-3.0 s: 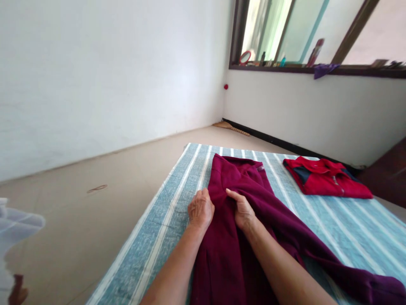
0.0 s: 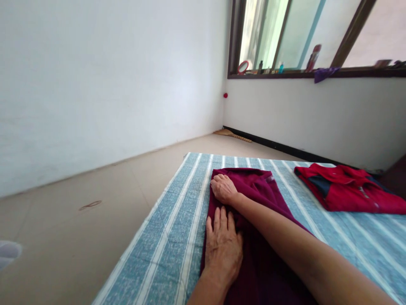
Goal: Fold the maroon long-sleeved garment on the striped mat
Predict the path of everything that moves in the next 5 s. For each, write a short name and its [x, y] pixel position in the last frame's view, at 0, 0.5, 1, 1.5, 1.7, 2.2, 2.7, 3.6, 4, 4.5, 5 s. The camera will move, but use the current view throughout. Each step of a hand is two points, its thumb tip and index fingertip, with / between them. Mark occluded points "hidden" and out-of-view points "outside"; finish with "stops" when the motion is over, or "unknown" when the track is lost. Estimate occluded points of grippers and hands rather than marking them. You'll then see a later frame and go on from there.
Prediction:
maroon long-sleeved garment: [252, 237] [256, 240] [260, 247] [274, 279] outside [263, 263] [268, 279] [271, 285] [269, 289] hidden outside
left hand: [236, 232]/[231, 213] [237, 229]/[231, 212] [236, 226]/[229, 209] [253, 288]/[237, 253] [256, 298]/[240, 258] [258, 302]/[248, 262] outside/[260, 293] outside outside outside outside
right hand: [211, 188]/[212, 192] [242, 192]/[243, 194] outside/[388, 294] outside outside outside outside outside outside unknown

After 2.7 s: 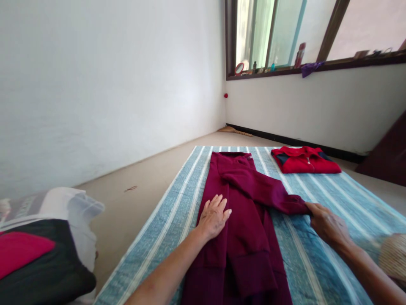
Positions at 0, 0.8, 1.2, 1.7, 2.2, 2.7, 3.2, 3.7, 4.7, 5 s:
maroon long-sleeved garment: [237, 205] [239, 208] [237, 209] [241, 218] [234, 211] [235, 212] [234, 212] [233, 212] [235, 209] [236, 209]
left hand: [229, 211]/[227, 202] [231, 233]/[229, 217] [230, 233]/[228, 216] [228, 231]/[227, 215] [228, 234]/[231, 218] [228, 235]/[230, 214] [228, 235]/[230, 214] unknown
right hand: [315, 215]/[302, 206] [311, 222]/[302, 211] [312, 222]/[304, 209] [269, 197]/[255, 192] [248, 239]/[236, 235] [252, 241]/[238, 236] [255, 240]/[240, 235] [258, 242]/[242, 234] stops

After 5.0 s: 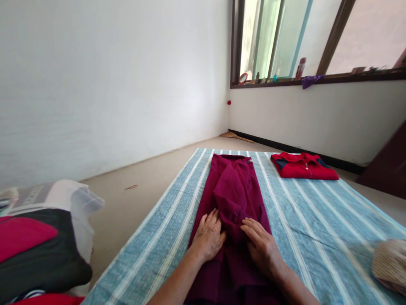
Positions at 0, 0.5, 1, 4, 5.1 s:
maroon long-sleeved garment: [233, 207] [232, 205] [238, 206] [239, 203] [230, 193]
left hand: [224, 232]/[228, 212] [227, 233]/[227, 216] [227, 234]/[227, 217] [220, 209]/[226, 208] [212, 178]/[212, 174]
right hand: [255, 240]/[240, 228] [266, 223]/[257, 214] [318, 226]/[314, 219] [210, 157]/[212, 159] [215, 155]/[219, 159]

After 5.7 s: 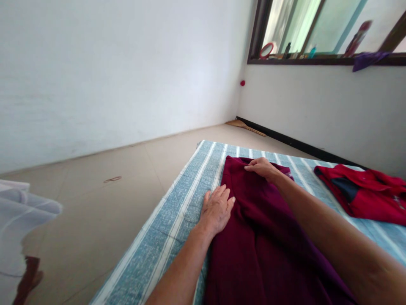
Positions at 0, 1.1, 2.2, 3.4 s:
left hand: [233, 198]/[232, 191] [229, 197]/[227, 187] [237, 177]/[235, 168] [234, 201]/[236, 190]
right hand: [245, 168]/[248, 171] [266, 183]/[265, 182] [276, 224]/[269, 215] outside/[402, 273]

